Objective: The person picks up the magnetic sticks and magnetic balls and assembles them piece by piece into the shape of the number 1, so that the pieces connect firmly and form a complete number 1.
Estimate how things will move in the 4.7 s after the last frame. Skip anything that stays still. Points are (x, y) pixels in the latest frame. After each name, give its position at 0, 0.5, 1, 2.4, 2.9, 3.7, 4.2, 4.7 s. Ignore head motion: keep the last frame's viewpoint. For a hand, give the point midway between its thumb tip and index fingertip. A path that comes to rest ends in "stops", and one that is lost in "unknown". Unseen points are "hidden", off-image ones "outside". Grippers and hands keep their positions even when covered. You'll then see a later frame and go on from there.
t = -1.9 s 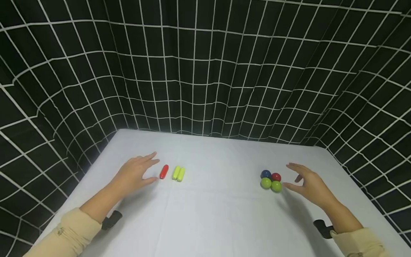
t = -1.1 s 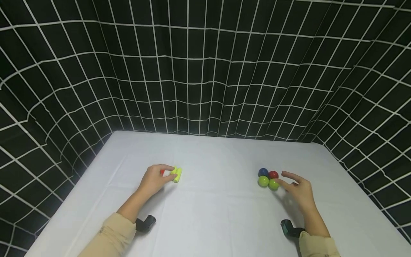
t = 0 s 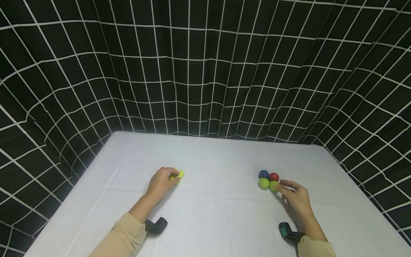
yellow-green magnetic stick: (179, 176) (181, 177) (181, 178) (198, 185) (213, 189) (210, 191) stops
left hand: (184, 177) (186, 178) (186, 180) (203, 186) (217, 190) (216, 194) stops

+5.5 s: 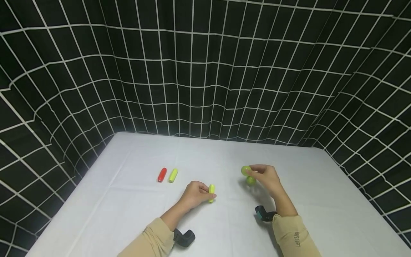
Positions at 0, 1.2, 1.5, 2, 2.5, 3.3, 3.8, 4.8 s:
green magnetic ball: (246, 171) (217, 173) (215, 175) (213, 178) stops
right hand: (251, 169) (221, 171) (219, 174) (217, 177) (217, 178) (241, 174) (253, 174) (257, 180)

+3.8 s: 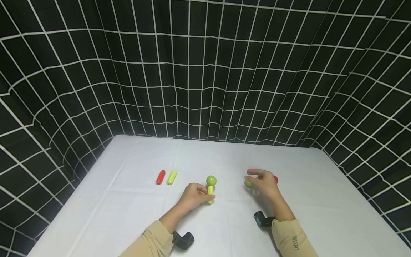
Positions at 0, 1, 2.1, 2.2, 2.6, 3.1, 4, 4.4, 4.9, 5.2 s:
green magnetic ball: (249, 182) (250, 183) (248, 186) (246, 187) (242, 189) (236, 193) (217, 206) (210, 207) stops
right hand: (251, 174) (255, 181) (252, 186) (251, 186) (247, 188) (240, 192) (220, 205) (214, 207) stops

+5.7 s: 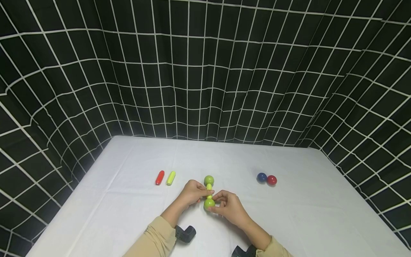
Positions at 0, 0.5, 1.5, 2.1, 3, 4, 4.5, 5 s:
yellow-green magnetic stick: (171, 178) (171, 178) (171, 178) (171, 178) (172, 178) (174, 179) (180, 180) (190, 188)
left hand: (215, 195) (215, 194) (201, 181) (179, 170) (177, 176) (178, 181) (185, 180) (195, 188)

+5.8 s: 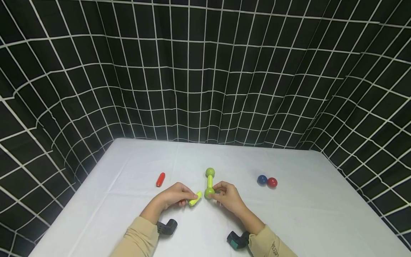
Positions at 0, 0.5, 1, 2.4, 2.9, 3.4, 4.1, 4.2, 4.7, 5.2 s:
yellow-green magnetic stick: (195, 198) (197, 200) (199, 200) (201, 202) (206, 205) stops
left hand: (200, 200) (203, 201) (205, 201) (207, 203) (211, 206) stops
right hand: (214, 193) (215, 192) (215, 192) (215, 192) (214, 192) (214, 192) (214, 192) (214, 192) (216, 190) (234, 180)

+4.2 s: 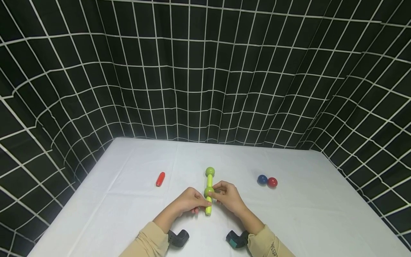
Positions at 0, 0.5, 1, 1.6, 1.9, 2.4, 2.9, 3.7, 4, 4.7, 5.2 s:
right hand: (214, 192) (216, 190) (234, 180) (257, 170) (268, 170) (278, 172) (279, 178) (278, 183) stops

